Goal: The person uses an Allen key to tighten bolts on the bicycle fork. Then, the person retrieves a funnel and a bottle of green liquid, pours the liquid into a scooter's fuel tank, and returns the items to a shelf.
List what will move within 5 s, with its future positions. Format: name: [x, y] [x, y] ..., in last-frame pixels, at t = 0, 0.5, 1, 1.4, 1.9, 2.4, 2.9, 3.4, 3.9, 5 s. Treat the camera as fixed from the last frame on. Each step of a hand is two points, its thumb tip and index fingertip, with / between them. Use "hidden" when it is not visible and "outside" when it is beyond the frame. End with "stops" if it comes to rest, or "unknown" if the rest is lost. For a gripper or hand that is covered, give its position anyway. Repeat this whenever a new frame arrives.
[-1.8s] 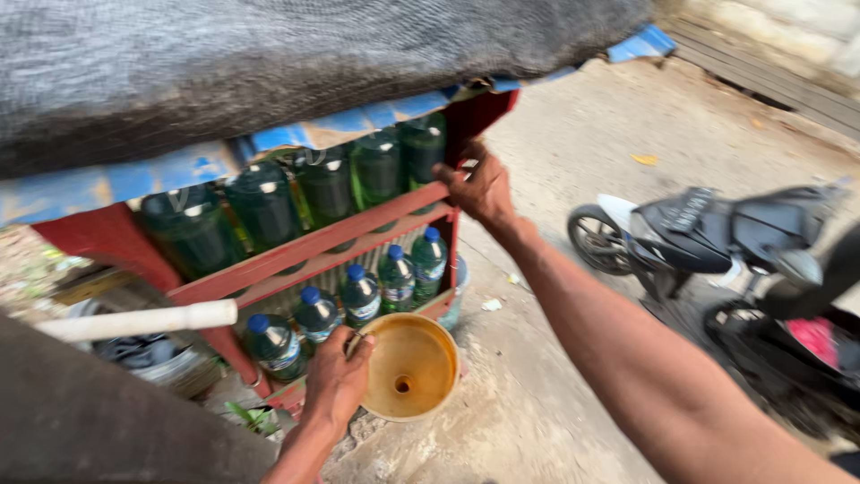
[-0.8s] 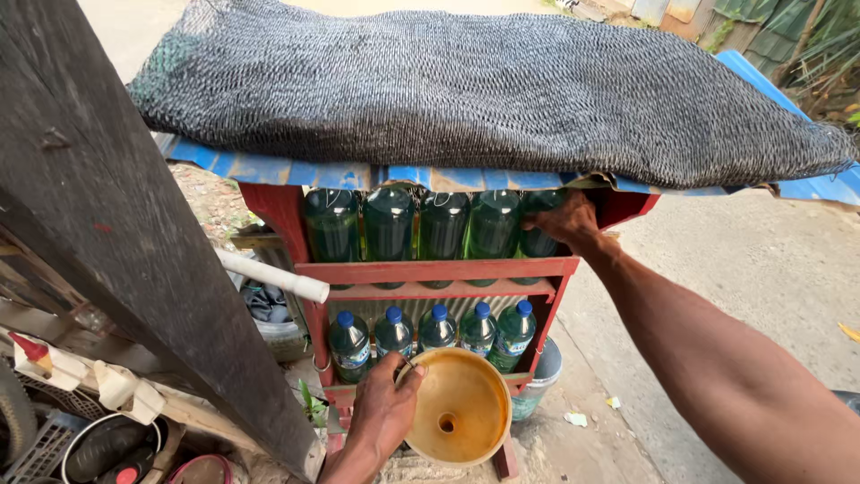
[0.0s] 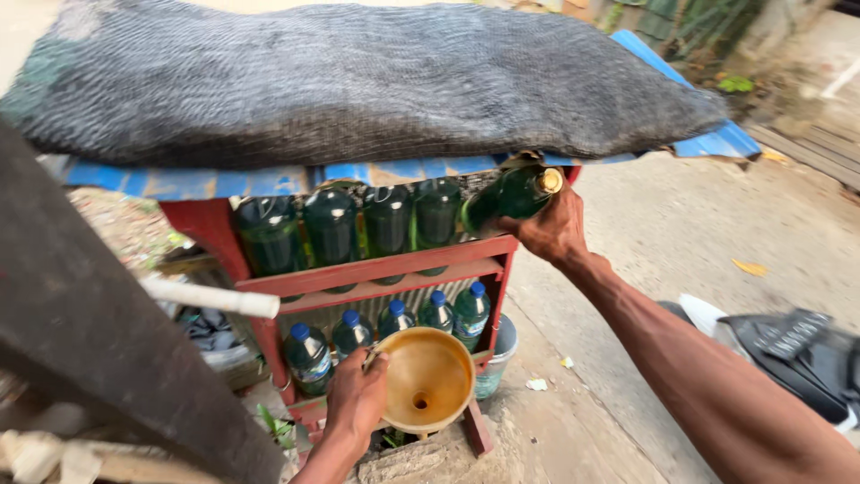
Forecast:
yellow plastic funnel: [422, 380] [466, 364] [670, 443] outside outside outside outside outside outside outside
glass bottle for green fuel: [508, 200] [598, 315] outside outside outside outside outside outside outside outside
cream bottle stopper: [551, 179] [660, 285] outside outside outside outside outside outside outside outside
left hand: [384, 353]/[378, 353] [436, 360]/[431, 361] [645, 466]/[670, 475] outside outside outside outside outside outside outside
right hand: [498, 225]/[523, 177] [581, 334]/[629, 282] outside outside outside outside outside outside outside outside

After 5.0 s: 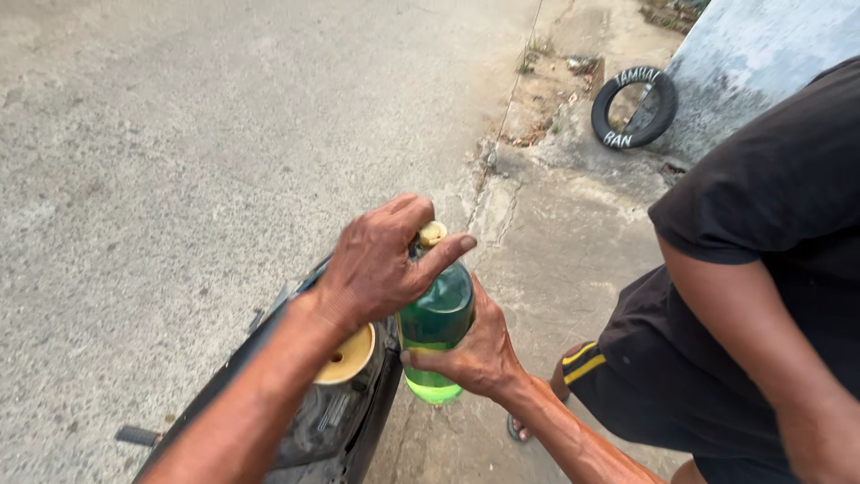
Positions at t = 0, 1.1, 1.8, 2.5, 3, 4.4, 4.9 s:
glass bottle for green fuel: [435, 323] [435, 320] [430, 325] [414, 365] [431, 378] [436, 390] [436, 387]
left hand: [469, 245]/[420, 243] [439, 223]/[416, 245] [415, 222]/[397, 249] [444, 291]/[446, 297] [364, 358]/[350, 370] [323, 362]/[303, 349] [323, 358]/[304, 346]
right hand: [408, 357]/[434, 280] [404, 353]/[438, 281] [399, 362]/[436, 291] [392, 414]/[407, 297] [408, 416]/[430, 344] [423, 411]/[432, 362] [423, 409]/[430, 355]

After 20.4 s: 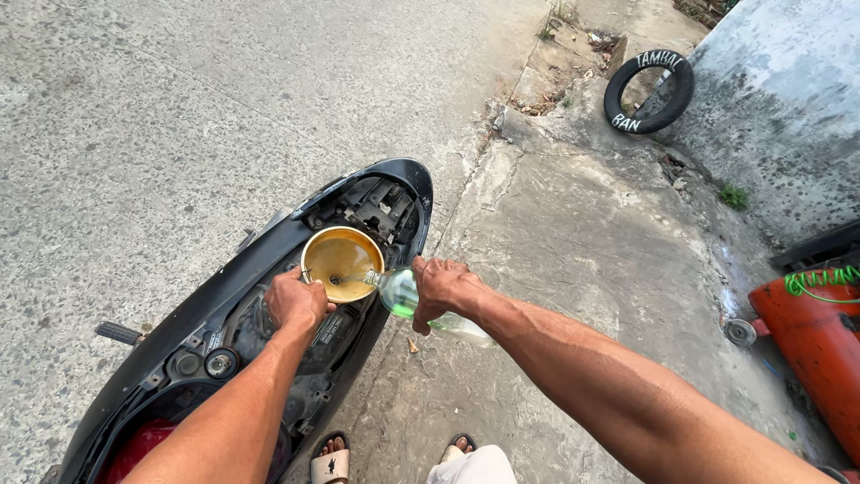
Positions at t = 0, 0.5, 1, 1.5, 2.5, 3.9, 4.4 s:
yellow plastic funnel: [341, 265] [342, 264] [345, 266] [345, 265] [348, 269] [358, 284] [349, 283]
glass bottle for green fuel: [433, 308] [432, 305] [438, 305] [438, 305] [440, 299] [419, 291] [419, 300]
left hand: [316, 285]/[307, 267] [316, 283]/[307, 267] [319, 286]/[305, 269] [319, 282]/[310, 267] [323, 288]/[311, 273] [327, 307]/[322, 287] [320, 304]/[304, 303]
right hand: [423, 334]/[427, 278] [423, 331]/[426, 274] [427, 329]/[428, 276] [425, 332]/[429, 274] [434, 329]/[435, 281] [462, 333]/[455, 284] [454, 345]/[445, 288]

